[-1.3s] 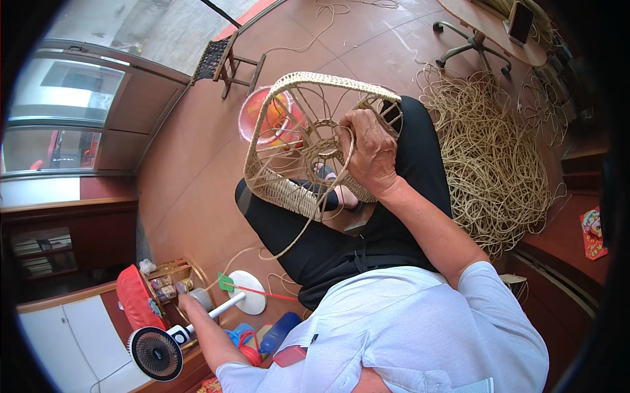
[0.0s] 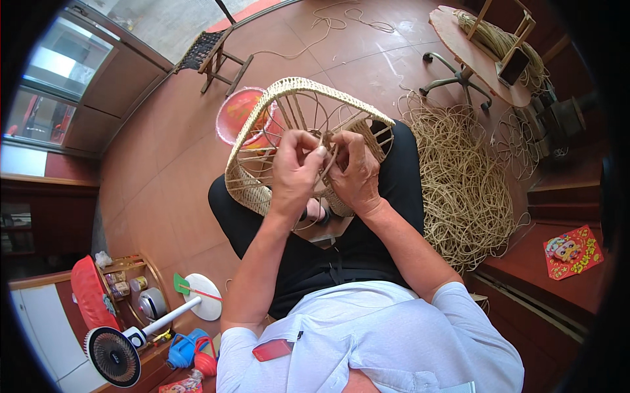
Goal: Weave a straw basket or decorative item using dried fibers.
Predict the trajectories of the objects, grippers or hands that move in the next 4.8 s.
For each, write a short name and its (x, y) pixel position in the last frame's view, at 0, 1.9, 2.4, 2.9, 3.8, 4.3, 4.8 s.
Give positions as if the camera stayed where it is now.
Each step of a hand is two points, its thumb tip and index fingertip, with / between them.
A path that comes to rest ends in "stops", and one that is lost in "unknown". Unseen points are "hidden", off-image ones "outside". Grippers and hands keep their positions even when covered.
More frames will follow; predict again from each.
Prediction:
partly woven straw basket: (309, 152) (298, 164) (309, 153) (305, 153) (306, 147) (304, 152) (303, 152)
straw weaving cord: (327, 163) (512, 118) (387, 127) (315, 100) (225, 185) (219, 212) (224, 199)
left hand: (322, 148)/(313, 142) (252, 155)/(266, 159) (241, 150)/(256, 153) (294, 93)/(306, 98) (199, 211)/(193, 202) (168, 270)/(154, 266) (280, 158)/(275, 155)
right hand: (332, 154)/(339, 140) (582, 152)/(586, 150) (331, 174)/(312, 151) (323, 174)/(309, 140) (301, 163)/(301, 153) (296, 160)/(303, 158) (292, 161)/(299, 159)

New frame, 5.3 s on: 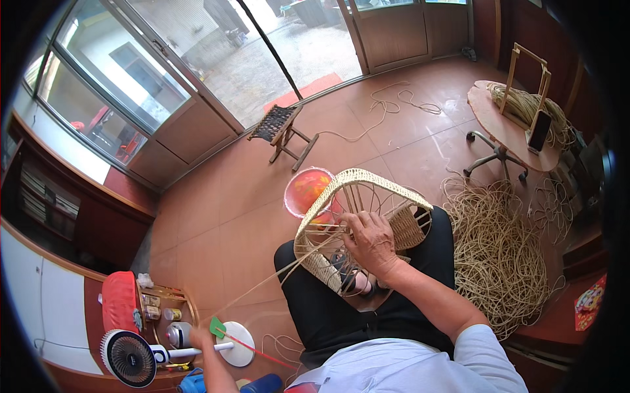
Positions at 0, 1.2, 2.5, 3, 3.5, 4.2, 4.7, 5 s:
partly woven straw basket: (358, 228) (357, 230) (361, 231) (364, 230) (365, 232) (366, 234) (372, 229) (369, 229)
straw weaving cord: (271, 277) (282, 262) (305, 291) (387, 226) (525, 231) (449, 231) (570, 246) (470, 184)
left hand: (200, 327)/(199, 330) (318, 261)/(318, 258) (360, 233)/(361, 224) (370, 236)/(373, 221) (373, 232)/(376, 225) (381, 226)/(381, 223) (390, 214)/(388, 209) (385, 214)/(381, 209)
right hand: (347, 234)/(346, 218) (358, 218)/(354, 203) (372, 224)/(370, 184) (400, 218)/(397, 195) (599, 236)/(599, 237) (399, 231)/(404, 223) (587, 238)/(585, 236) (546, 255)/(550, 252)

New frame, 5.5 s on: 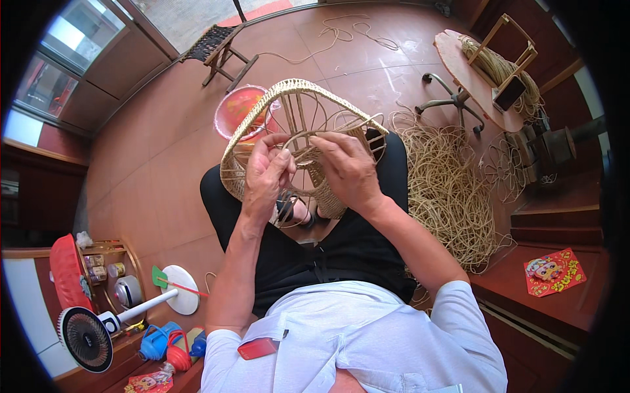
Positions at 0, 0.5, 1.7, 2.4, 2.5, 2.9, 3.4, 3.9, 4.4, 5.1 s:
straw weaving cord: (300, 136) (308, 99) (179, 214) (256, 156) (216, 164) (209, 203) (207, 195) (212, 184) (223, 204) (363, 138)
left hand: (287, 148)/(289, 139) (298, 112)/(302, 109) (98, 288)/(96, 292) (230, 170)/(229, 162) (180, 192)/(179, 185) (154, 289)/(159, 291) (196, 237)/(199, 237) (290, 155)/(293, 144) (301, 143)/(298, 138) (320, 148)/(325, 135)
right hand: (326, 156)/(318, 139) (309, 171)/(306, 136) (282, 153)/(289, 152) (282, 151)/(289, 151) (284, 150)/(289, 146) (276, 145)/(263, 115) (270, 144)/(254, 110) (332, 125)/(321, 125) (321, 125)/(323, 91) (397, 129)/(393, 104)

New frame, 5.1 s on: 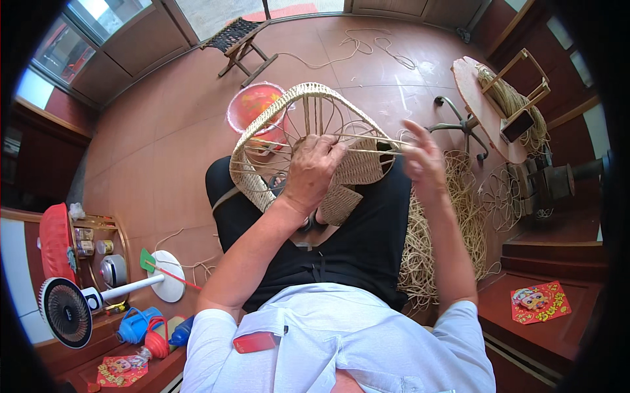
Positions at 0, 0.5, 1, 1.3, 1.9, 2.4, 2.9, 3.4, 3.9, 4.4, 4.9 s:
straw weaving cord: (374, 150) (452, 200) (403, 180) (352, 145) (455, 222) (377, 130) (284, 159) (213, 223) (280, 208) (247, 217) (327, 171)
left hand: (333, 155)/(340, 143) (342, 150)/(342, 148) (340, 150)/(338, 147) (340, 150)/(338, 145) (340, 139)/(339, 133) (339, 139)/(332, 132) (239, 160)/(238, 150) (132, 282)/(133, 289) (237, 194)/(232, 179) (163, 228)/(164, 221) (295, 167)/(300, 157)
right hand: (408, 146)/(407, 122) (548, 276)/(544, 275) (497, 226)/(499, 220) (371, 158)/(372, 145) (497, 187)/(493, 186) (416, 171)/(417, 157) (328, 157)/(330, 146) (339, 152)/(343, 150) (340, 145)/(341, 143) (340, 145)/(347, 146) (333, 151)/(338, 153)

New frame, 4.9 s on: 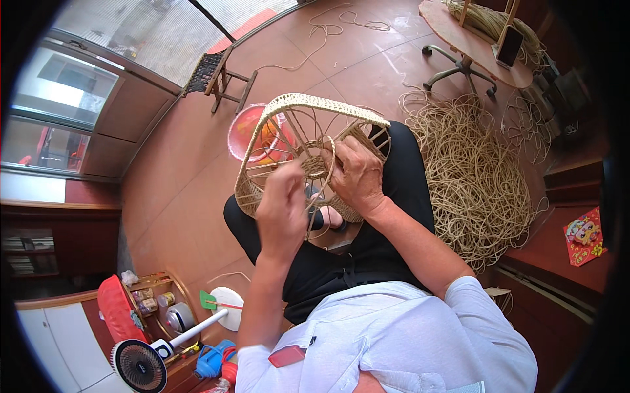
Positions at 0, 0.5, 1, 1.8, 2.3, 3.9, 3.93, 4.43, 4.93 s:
straw weaving cord: (327, 177) (331, 164) (313, 226) (311, 194) (324, 188) (263, 179) (258, 181) (225, 259) (212, 278)
left hand: (294, 184)/(295, 174) (310, 155)/(306, 149) (248, 163)/(245, 156) (268, 101)/(269, 95) (295, 150)/(286, 145) (242, 201)/(242, 192) (228, 206)/(229, 198) (214, 277)/(213, 271) (238, 232)/(241, 224)
right hand: (328, 153)/(334, 153) (333, 159)/(335, 152) (321, 175)/(304, 160) (324, 176)/(310, 150) (325, 176)/(310, 154) (293, 168)/(295, 163) (294, 168)/(294, 161) (282, 162)/(251, 141) (275, 170)/(256, 136)

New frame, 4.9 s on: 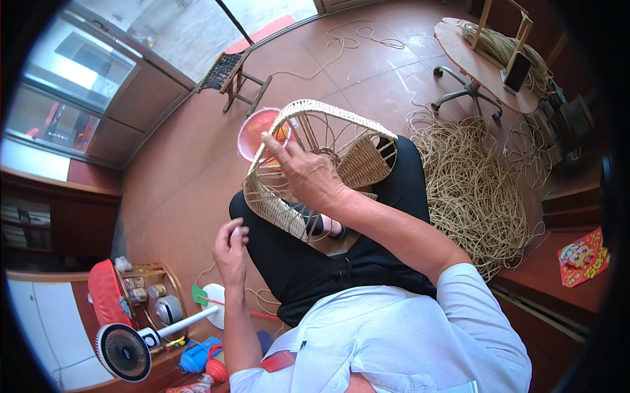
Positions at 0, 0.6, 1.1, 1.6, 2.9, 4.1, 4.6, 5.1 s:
straw weaving cord: (209, 269) (326, 129) (314, 136) (333, 156) (455, 177) (433, 146) (430, 155) (301, 160)
left hand: (240, 227)/(244, 220) (312, 164)/(312, 159) (320, 161)/(317, 155) (323, 163)/(320, 152) (341, 160)/(340, 155) (340, 148)/(335, 149) (346, 145)/(337, 134) (273, 179)/(272, 168)
right hand: (283, 171)/(269, 136) (354, 124)/(349, 117) (337, 156)/(331, 125) (344, 151)/(342, 124) (521, 223)/(529, 218) (496, 165)/(491, 156) (499, 214)/(498, 213) (349, 164)/(346, 151)

